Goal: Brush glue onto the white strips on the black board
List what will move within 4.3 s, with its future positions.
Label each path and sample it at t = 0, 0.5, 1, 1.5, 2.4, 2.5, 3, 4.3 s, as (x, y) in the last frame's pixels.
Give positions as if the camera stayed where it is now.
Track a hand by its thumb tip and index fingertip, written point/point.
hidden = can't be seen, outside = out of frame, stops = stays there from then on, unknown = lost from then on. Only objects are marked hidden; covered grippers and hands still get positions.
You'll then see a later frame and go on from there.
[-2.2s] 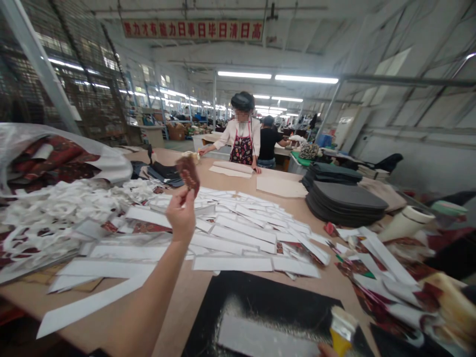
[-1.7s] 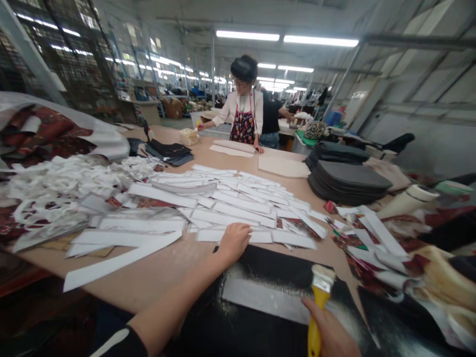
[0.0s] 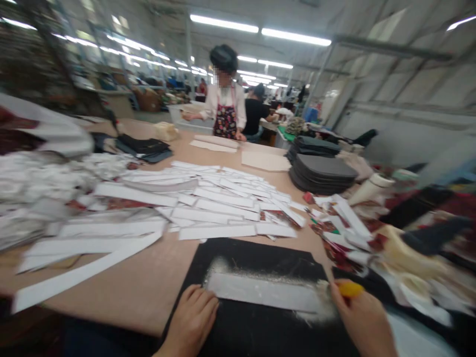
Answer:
yellow-handled glue brush: (342, 290) (288, 281) (229, 271) (220, 259) (287, 255) (287, 256) (299, 263) (314, 284)
thin stack of long white strips: (91, 272) (99, 265) (155, 267) (169, 271) (66, 210) (85, 232) (102, 247) (102, 247)
white strip: hidden hidden hidden hidden (238, 242) (238, 243) (272, 259) (260, 291)
left hand: (212, 305)/(221, 307) (160, 246)/(163, 241) (184, 256)/(188, 258) (197, 263)/(202, 266) (97, 231)/(97, 221) (135, 235)/(134, 224) (262, 259)/(270, 255) (214, 284)/(211, 288)

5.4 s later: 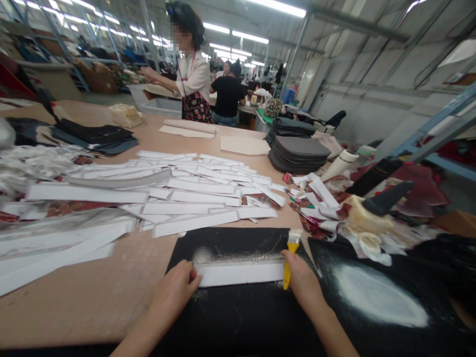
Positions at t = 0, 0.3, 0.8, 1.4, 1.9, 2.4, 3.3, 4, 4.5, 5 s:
yellow-handled glue brush: (290, 258) (263, 274) (296, 274) (372, 272) (312, 260) (200, 264) (267, 251) (302, 276) (332, 254) (332, 268)
white strip: (239, 274) (241, 274) (245, 276) (245, 276) (245, 276) (245, 276) (245, 276) (245, 276) (245, 276) (249, 278)
red patterned fabric strip with gray back: (239, 264) (239, 264) (239, 264) (239, 264) (239, 264) (239, 264) (239, 264) (239, 264) (244, 267) (248, 270)
left hand: (195, 273)/(192, 278) (201, 286)/(216, 275) (198, 298)/(218, 283) (200, 302)/(221, 284) (206, 305)/(222, 286) (240, 305)/(239, 285) (230, 305)/(237, 285) (224, 283)/(240, 276) (258, 274)/(256, 279) (290, 269)/(291, 273)
right hand: (299, 267)/(283, 253) (261, 274)/(251, 259) (307, 266)/(301, 266) (360, 270)/(356, 268) (298, 256)/(297, 258) (193, 271)/(194, 272) (262, 248)/(261, 254) (312, 269)/(307, 268) (325, 250)/(320, 249) (327, 264)/(321, 258)

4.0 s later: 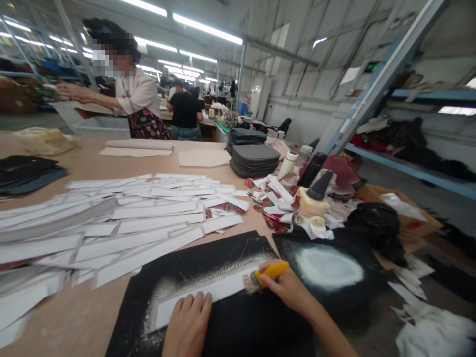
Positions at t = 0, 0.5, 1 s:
yellow-handled glue brush: (266, 274) (287, 244) (289, 257)
left hand: (192, 311)/(210, 296) (227, 287)/(226, 293) (259, 270)/(260, 274)
right hand: (273, 264)/(270, 265) (281, 243)/(278, 243) (284, 255)/(280, 251)

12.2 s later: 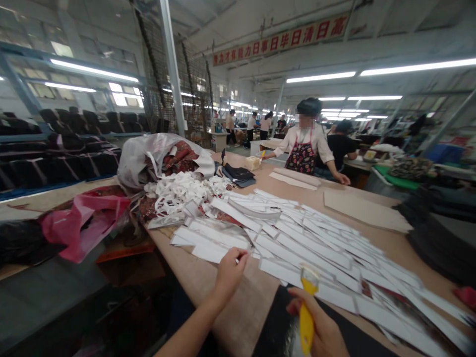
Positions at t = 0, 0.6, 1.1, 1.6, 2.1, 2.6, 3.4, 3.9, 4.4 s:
yellow-handled glue brush: (306, 312) (309, 307) (415, 351) outside outside outside outside outside outside
thin stack of long white strips: (217, 256) (245, 292) (215, 224) (209, 234) (204, 243) stops
white strip: hidden hidden (317, 287) (332, 302) (332, 307) (319, 304) outside outside outside
left hand: (244, 255)/(247, 257) (282, 297)/(288, 302) (207, 221)/(204, 226) unknown
right hand: (297, 311)/(290, 291) (290, 301)/(297, 288) (388, 321)/(402, 324) outside (405, 344)/(417, 340) outside outside outside outside

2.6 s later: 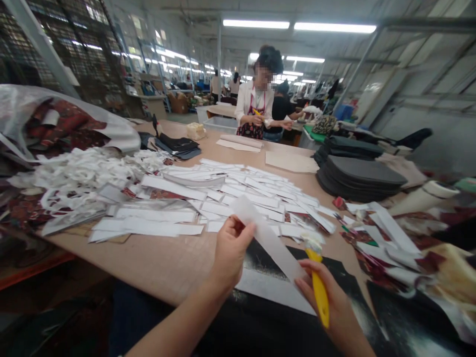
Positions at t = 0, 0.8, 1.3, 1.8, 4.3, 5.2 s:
yellow-handled glue brush: (318, 283) (353, 301) (344, 298) (353, 303) outside hidden
white strip: (268, 239) (292, 300) (289, 300) (273, 300) (279, 281) (279, 281)
left hand: (258, 225)/(253, 220) (240, 274)/(238, 278) stops
right hand: (299, 278)/(301, 265) (335, 306)/(334, 295) (330, 303)/(329, 293) (347, 307)/(337, 293) outside (333, 261)/(334, 267)

